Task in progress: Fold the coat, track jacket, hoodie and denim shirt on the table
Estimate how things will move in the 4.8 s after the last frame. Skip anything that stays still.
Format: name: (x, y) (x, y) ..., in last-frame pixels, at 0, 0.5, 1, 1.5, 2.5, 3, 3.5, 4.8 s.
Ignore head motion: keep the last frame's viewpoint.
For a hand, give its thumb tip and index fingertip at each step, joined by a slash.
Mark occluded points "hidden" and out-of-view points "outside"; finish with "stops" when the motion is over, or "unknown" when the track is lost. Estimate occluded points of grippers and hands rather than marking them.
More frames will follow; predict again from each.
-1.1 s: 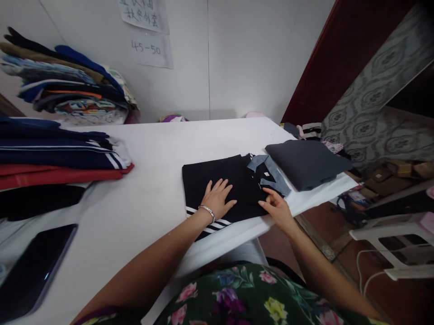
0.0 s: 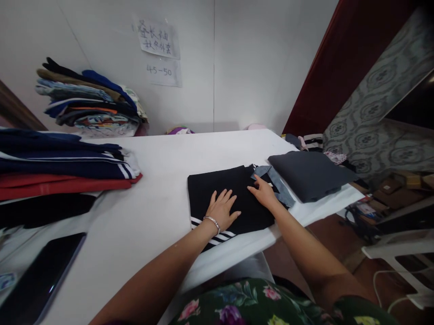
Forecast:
black jacket with white stripes: (236, 200) (236, 198) (236, 200) (239, 196) (240, 198) (240, 199) (242, 196) (207, 202)
left hand: (239, 211)/(237, 197) (239, 211)/(236, 197) (237, 208)/(235, 194) (218, 192)/(214, 182) unknown
right hand: (249, 187)/(252, 177) (243, 187)/(244, 182) (244, 188)/(241, 177) (257, 174)/(256, 167) (238, 180)/(237, 167) (246, 170)/(248, 165) (262, 204)/(258, 192) (248, 194)/(248, 183)

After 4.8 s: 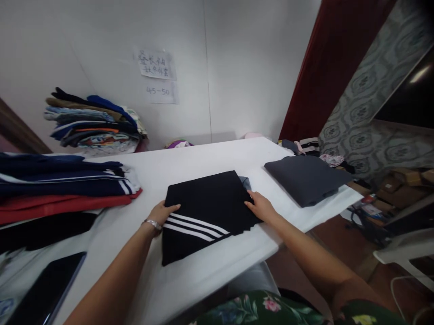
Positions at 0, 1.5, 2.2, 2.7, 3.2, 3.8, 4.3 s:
black jacket with white stripes: (206, 212) (210, 214) (214, 210) (215, 213) stops
left hand: (181, 203)/(177, 201) (179, 206)/(172, 199) (182, 206)/(175, 200) (182, 206)/(175, 199) (178, 208)/(171, 200) stops
right hand: (246, 201)/(246, 190) (216, 185)/(217, 178) (214, 229)/(209, 212) (252, 225)/(248, 208) (176, 205)/(176, 191) (176, 203)/(176, 195) (240, 184)/(241, 179)

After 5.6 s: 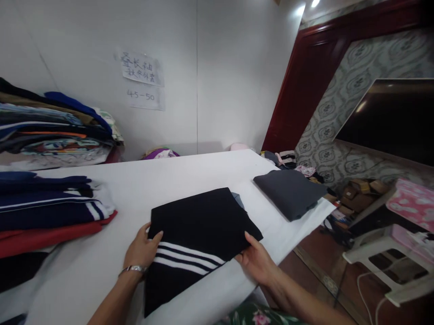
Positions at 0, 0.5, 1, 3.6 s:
black jacket with white stripes: (197, 239) (193, 240) (203, 219) (252, 168)
right hand: (243, 233)/(239, 233) (227, 234)/(227, 230) unknown

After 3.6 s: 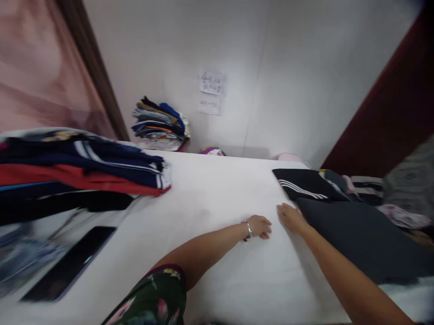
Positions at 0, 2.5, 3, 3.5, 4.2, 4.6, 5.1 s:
white hoodie with gray sleeves: (34, 133) (59, 163) hidden hidden (214, 236) (210, 241) (211, 228)
left hand: (275, 231)/(270, 225) (189, 163)/(185, 166) unknown

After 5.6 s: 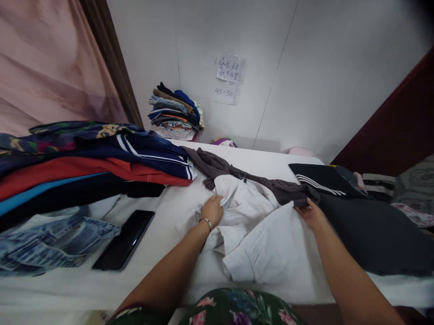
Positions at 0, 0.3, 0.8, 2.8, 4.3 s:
white hoodie with gray sleeves: (252, 221) (251, 222) (243, 227) (242, 228) (236, 202)
left hand: (219, 207)/(224, 198) (211, 210)/(217, 197) (197, 212)/(194, 204) (224, 190)/(219, 200) (223, 205)/(224, 197)
right hand: (305, 200)/(304, 199) (293, 199)/(292, 202) (290, 205)/(290, 209) (249, 188)/(250, 195) (257, 227)/(248, 221)

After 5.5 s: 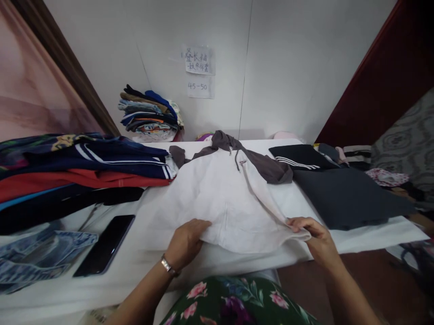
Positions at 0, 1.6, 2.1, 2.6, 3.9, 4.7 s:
white hoodie with gray sleeves: (224, 199) (234, 205) (237, 204) (240, 206) (249, 197) (233, 199)
left hand: (195, 236)/(210, 225) (218, 251)/(229, 246) (225, 257)/(230, 249) (187, 212)/(186, 206) (194, 164)/(189, 168) (176, 158)/(176, 157)
right hand: (295, 232)/(296, 229) (298, 166)/(309, 160) unknown

